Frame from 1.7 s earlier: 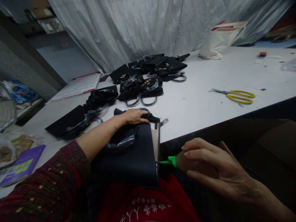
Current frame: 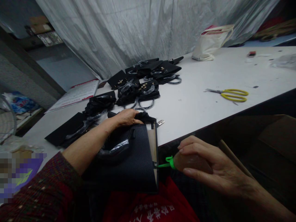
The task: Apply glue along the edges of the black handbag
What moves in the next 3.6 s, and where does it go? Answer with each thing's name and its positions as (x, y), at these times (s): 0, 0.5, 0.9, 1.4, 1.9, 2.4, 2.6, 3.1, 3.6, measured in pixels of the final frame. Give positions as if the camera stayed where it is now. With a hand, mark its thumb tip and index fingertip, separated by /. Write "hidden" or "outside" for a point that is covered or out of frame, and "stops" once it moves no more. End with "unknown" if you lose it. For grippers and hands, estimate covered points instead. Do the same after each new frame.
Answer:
black handbag: (127, 154) (128, 130) (127, 142) (126, 150) (126, 148) (126, 148) (125, 149) (125, 151) (124, 154)
glue bottle with green nozzle: (185, 163) (193, 137) (187, 143) (189, 152) (186, 142) (189, 141) (185, 141) (185, 142) (190, 158)
left hand: (143, 124)/(141, 121) (138, 104)/(134, 104) (133, 112)/(132, 111) (130, 119)/(130, 115) (133, 120)/(131, 117) (137, 119)/(131, 115) (137, 120)/(131, 115) (134, 121)/(132, 118) (133, 131)/(127, 128)
right hand: (186, 168)/(182, 157) (192, 143)/(192, 131) (185, 147)/(184, 138) (188, 156)/(184, 147) (186, 148)/(184, 139) (187, 148)/(184, 138) (184, 148)/(181, 139) (186, 148)/(183, 138) (191, 163)/(186, 152)

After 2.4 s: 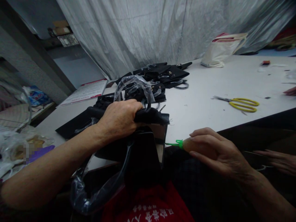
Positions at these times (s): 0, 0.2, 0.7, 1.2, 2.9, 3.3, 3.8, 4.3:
black handbag: (132, 147) (131, 147) (131, 149) (130, 151) (129, 172) (128, 174) stops
glue bottle with green nozzle: (193, 146) (188, 146) (189, 146) (193, 162) (192, 169) (193, 172) (190, 174) (190, 171)
left hand: (144, 120)/(139, 116) (144, 121)/(139, 116) (141, 122)/(139, 118) (139, 131)/(135, 128) (124, 181)/(126, 179) (124, 183)/(129, 179) (125, 179)/(126, 177) (124, 181)/(125, 179)
right hand: (191, 152)/(189, 143) (187, 152)/(185, 143) (189, 152)/(188, 143) (193, 167)/(189, 156) (195, 179)/(191, 167) (196, 179)/(193, 166) (192, 178)/(189, 166) (192, 177)/(190, 165)

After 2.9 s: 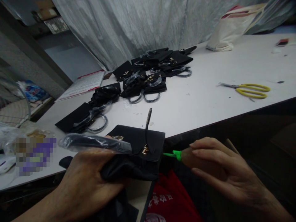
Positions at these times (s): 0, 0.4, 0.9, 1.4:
glue bottle with green nozzle: (193, 159) (193, 163) (191, 165) (190, 162)

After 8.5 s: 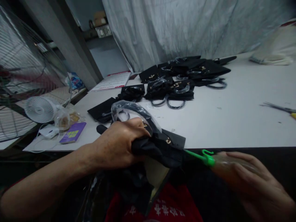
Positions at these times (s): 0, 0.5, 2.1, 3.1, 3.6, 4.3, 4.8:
black handbag: (146, 157) (134, 119) hidden (128, 144) (123, 148) (127, 149) (136, 156)
glue bottle with green nozzle: (229, 169) hidden (177, 84) (179, 100) (165, 108) (219, 120) (241, 150)
left hand: (144, 150)/(149, 143) (140, 109)/(146, 114) unknown

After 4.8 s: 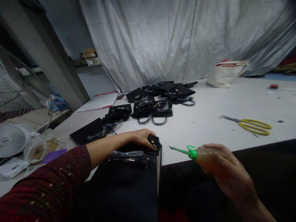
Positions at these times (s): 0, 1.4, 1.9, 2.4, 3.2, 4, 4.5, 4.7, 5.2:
black handbag: (125, 182) (125, 187) (125, 187) (126, 186) (127, 185) (126, 184) (127, 183) (128, 179) (134, 164)
glue bottle with green nozzle: (208, 159) (185, 156) (184, 155) (184, 168) (185, 177) (187, 184) (189, 191) (190, 194) (190, 179)
left hand: (155, 153)/(156, 145) (157, 153)/(157, 151) (157, 152)/(158, 151) (156, 152)/(157, 150) (156, 152)/(157, 150) (156, 152)/(156, 150) (156, 153)/(156, 150) (156, 152)/(156, 149) (154, 138)/(152, 135)
right hand: (213, 153)/(206, 147) (182, 157)/(180, 149) (184, 159)/(183, 151) (186, 171)/(182, 162) (188, 180)/(184, 171) (191, 191)/(187, 179) (193, 203)/(189, 190) (193, 206)/(188, 193) (192, 192)/(188, 180)

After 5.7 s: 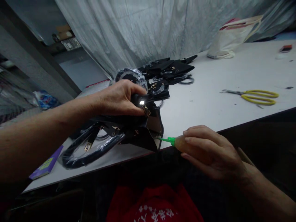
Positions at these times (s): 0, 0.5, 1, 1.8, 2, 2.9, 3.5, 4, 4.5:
black handbag: (127, 126) (135, 127) (137, 129) (135, 131) stops
glue bottle with green nozzle: (187, 145) (188, 130) (186, 133) (184, 132) (184, 129) (184, 131) (185, 138) (183, 143) (188, 144)
left hand: (145, 112)/(146, 110) (150, 112)/(153, 108) (153, 111)/(156, 107) (151, 114)/(155, 109) stops
right hand: (186, 153)/(183, 142) (186, 135)/(186, 124) (184, 136)/(183, 127) (180, 132)/(181, 126) (179, 130)/(182, 124) (180, 130)/(182, 124) (181, 138)/(181, 131) (180, 153)/(180, 138) (181, 150)/(181, 139)

